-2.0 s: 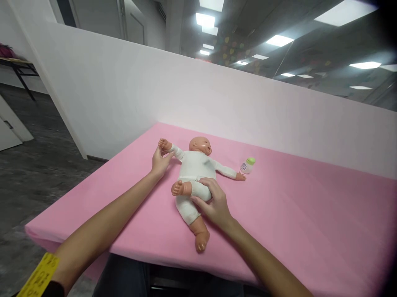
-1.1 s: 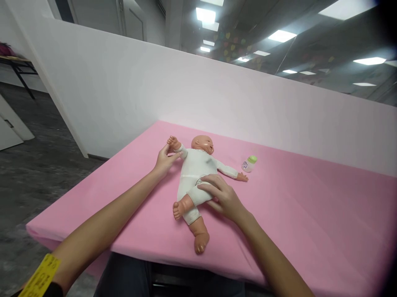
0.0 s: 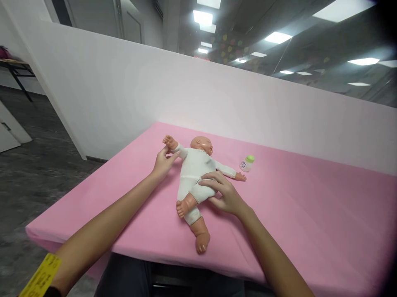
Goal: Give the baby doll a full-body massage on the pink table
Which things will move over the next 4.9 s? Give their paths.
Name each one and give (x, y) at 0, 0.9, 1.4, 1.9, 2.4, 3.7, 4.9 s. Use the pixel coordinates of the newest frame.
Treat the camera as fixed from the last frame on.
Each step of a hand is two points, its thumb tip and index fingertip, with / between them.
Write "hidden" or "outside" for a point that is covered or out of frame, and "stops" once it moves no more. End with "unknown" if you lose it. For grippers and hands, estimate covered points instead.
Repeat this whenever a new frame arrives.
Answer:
left hand: (181, 152)/(178, 146) (187, 164)/(191, 153) (177, 149)/(175, 147) (189, 163)/(191, 155) (178, 150)/(173, 144) (188, 166)/(189, 158) (189, 169)/(194, 163)
right hand: (211, 193)/(200, 185) (210, 186)/(204, 173) (207, 188)/(200, 177) (207, 187)/(200, 175) (199, 195)/(197, 182) (201, 189)/(202, 176) (201, 189)/(202, 176)

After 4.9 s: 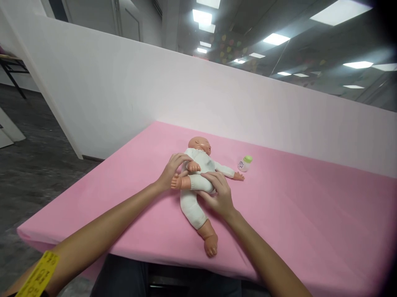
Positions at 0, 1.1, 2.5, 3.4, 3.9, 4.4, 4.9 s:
left hand: (188, 169)/(192, 163) (187, 168)/(191, 165) (185, 169)/(191, 162) (172, 154)/(166, 149) (177, 158)/(171, 172) (193, 193)/(184, 191) (186, 189)/(190, 183)
right hand: (199, 189)/(201, 176) (199, 185)/(203, 172) (207, 191)/(208, 178) (227, 200)/(214, 195) (226, 196)/(214, 194) (216, 206)/(210, 179) (215, 215)/(211, 178)

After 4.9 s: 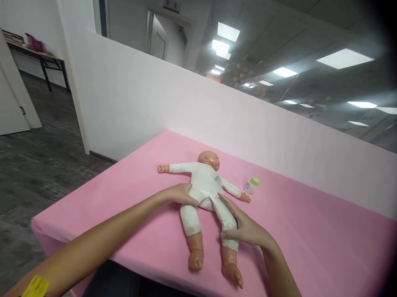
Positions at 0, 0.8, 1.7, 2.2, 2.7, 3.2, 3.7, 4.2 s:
left hand: (196, 203)/(198, 197) (190, 188)/(176, 191) (200, 170)/(195, 164) (200, 171)/(196, 165) (201, 172)/(198, 162) (201, 173)/(199, 160) (202, 173)/(201, 161) (201, 172)/(198, 163)
right hand: (222, 235)/(220, 195) (219, 206)/(214, 197) (231, 190)/(225, 192) (216, 168)/(215, 172) unknown

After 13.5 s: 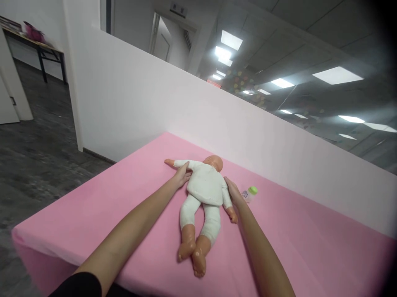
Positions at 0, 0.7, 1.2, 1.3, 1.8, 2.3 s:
left hand: (191, 161)/(193, 166) (189, 178)/(187, 173) (186, 170)/(186, 157) (186, 169)/(186, 159) (177, 169)/(179, 165) (193, 203)/(190, 195)
right hand: (226, 178)/(222, 184) (229, 199)/(231, 191) (234, 200)/(233, 190) (233, 200)/(233, 191) (234, 196)/(233, 188) (207, 227)/(203, 225)

